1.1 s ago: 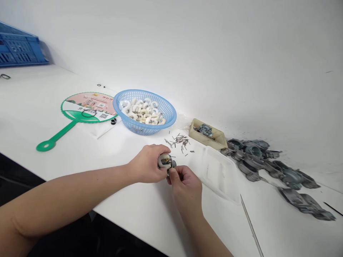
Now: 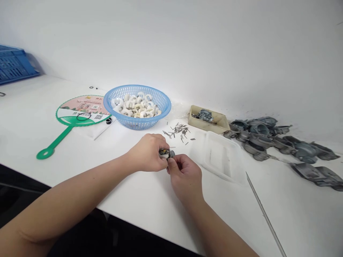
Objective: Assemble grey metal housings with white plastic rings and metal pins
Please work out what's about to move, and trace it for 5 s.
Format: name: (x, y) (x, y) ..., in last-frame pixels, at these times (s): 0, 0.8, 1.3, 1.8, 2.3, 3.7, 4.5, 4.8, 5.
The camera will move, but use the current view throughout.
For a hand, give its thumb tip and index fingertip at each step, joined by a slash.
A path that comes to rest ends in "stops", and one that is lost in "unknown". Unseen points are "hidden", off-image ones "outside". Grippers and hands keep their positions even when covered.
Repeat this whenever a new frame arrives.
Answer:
left hand: (162, 158)/(165, 161) (161, 159)/(168, 148) (163, 159)/(169, 148) (166, 159)/(169, 144) (165, 160)/(169, 146) (165, 161)/(170, 148) (166, 161)/(171, 153) (167, 160)/(172, 158) (169, 160)/(174, 158)
right hand: (170, 159)/(172, 168) (172, 158)/(174, 166) (175, 162)/(177, 171) (175, 163)/(177, 171) (176, 164)/(179, 172) (175, 163)/(178, 171) stops

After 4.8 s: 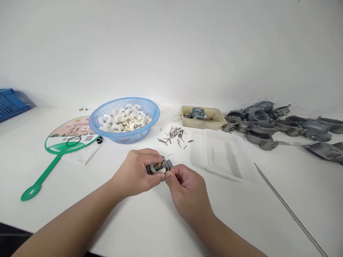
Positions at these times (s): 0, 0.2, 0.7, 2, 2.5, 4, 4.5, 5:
left hand: (161, 172)/(166, 169) (163, 172)/(168, 169) (162, 173)/(167, 159) (156, 174)/(159, 158) (153, 173)/(158, 161) (153, 176)/(160, 170) stops
right hand: (169, 172)/(174, 184) (170, 171)/(175, 182) (170, 172)/(174, 184) (168, 173)/(171, 183) (166, 172)/(169, 182) stops

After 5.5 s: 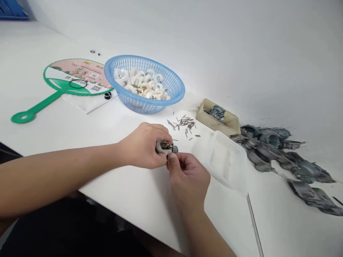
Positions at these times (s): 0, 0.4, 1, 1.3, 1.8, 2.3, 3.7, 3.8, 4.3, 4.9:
grey metal housing with white plastic ring: (166, 148) (165, 148) (165, 150) (163, 148) (160, 151) (161, 152) stops
left hand: (163, 152)/(168, 151) (162, 151)/(165, 152) (159, 153)/(166, 156) (159, 152)/(167, 149) (155, 154)/(167, 144) (156, 154)/(167, 144) (157, 157)/(166, 145) stops
right hand: (171, 153)/(170, 163) (172, 152)/(171, 161) (170, 153)/(169, 163) (168, 152)/(171, 157) (164, 159)/(167, 150) (163, 159)/(166, 151) (165, 158)/(168, 155) (165, 159)/(169, 155) (167, 158)/(169, 154) (163, 164)/(174, 144)

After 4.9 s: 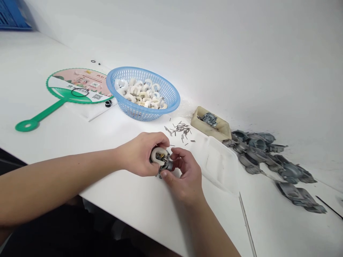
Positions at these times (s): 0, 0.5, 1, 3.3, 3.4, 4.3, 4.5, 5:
grey metal housing with white plastic ring: (161, 158) (160, 160) (157, 158) hidden outside hidden hidden hidden
grey metal housing with brass jets, no ring: (210, 120) (210, 120) (210, 120) (210, 120) (210, 120) (217, 129) (220, 132) (171, 151)
left hand: (156, 163)/(165, 151) (154, 163)/(170, 151) (158, 127)/(157, 126) (160, 132)/(159, 136) (161, 133)/(159, 138) (161, 136)/(158, 141) (166, 144)/(164, 134) (167, 167)/(174, 145)
right hand: (161, 169)/(171, 150) (153, 173)/(166, 145) (151, 171)/(164, 144) unknown

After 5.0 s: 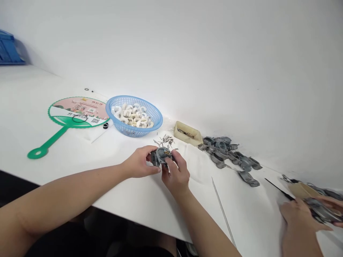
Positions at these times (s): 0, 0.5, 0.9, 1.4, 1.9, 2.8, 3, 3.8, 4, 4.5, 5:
grey metal housing with brass jets, no ring: (160, 157) (162, 161) (163, 164) (164, 171) (163, 176) (156, 182) (154, 188) (152, 195) (152, 196) (152, 178) (153, 179)
left hand: (159, 169)/(161, 153) (155, 172)/(164, 157) (155, 174)/(164, 161) (153, 181)/(163, 171) (152, 183)/(164, 172) (156, 193)/(163, 181) (153, 199)/(161, 190) (155, 192)/(159, 190) (155, 193)/(160, 192) (152, 170)/(161, 171) (156, 176)/(161, 169)
right hand: (165, 163)/(163, 157) (164, 168)/(169, 152) (169, 172)/(172, 152) (174, 164)/(169, 160) (174, 170)/(167, 170) (168, 180)/(167, 187) (166, 188)/(166, 196) (167, 190)/(170, 202) (167, 192)/(169, 204) (171, 182)/(167, 185) (165, 175)/(161, 175)

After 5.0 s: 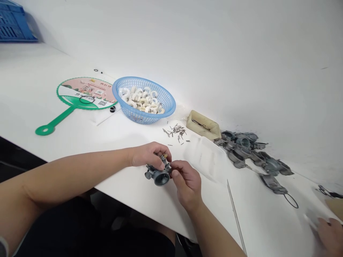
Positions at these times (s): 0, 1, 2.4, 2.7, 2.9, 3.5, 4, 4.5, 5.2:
grey metal housing with brass jets, no ring: (160, 172) (155, 186) (163, 156) (158, 167) (155, 167) (153, 173) (156, 172) (158, 155) (164, 153)
left hand: (163, 170)/(170, 162) (158, 193)/(166, 177) (163, 172)/(171, 156) (163, 170)/(170, 156) (161, 168)/(168, 157) (157, 172)/(166, 162) (163, 166)/(167, 161) (164, 147)/(167, 142) (171, 169)/(165, 140)
right hand: (173, 169)/(169, 168) (167, 186)/(175, 197) unknown

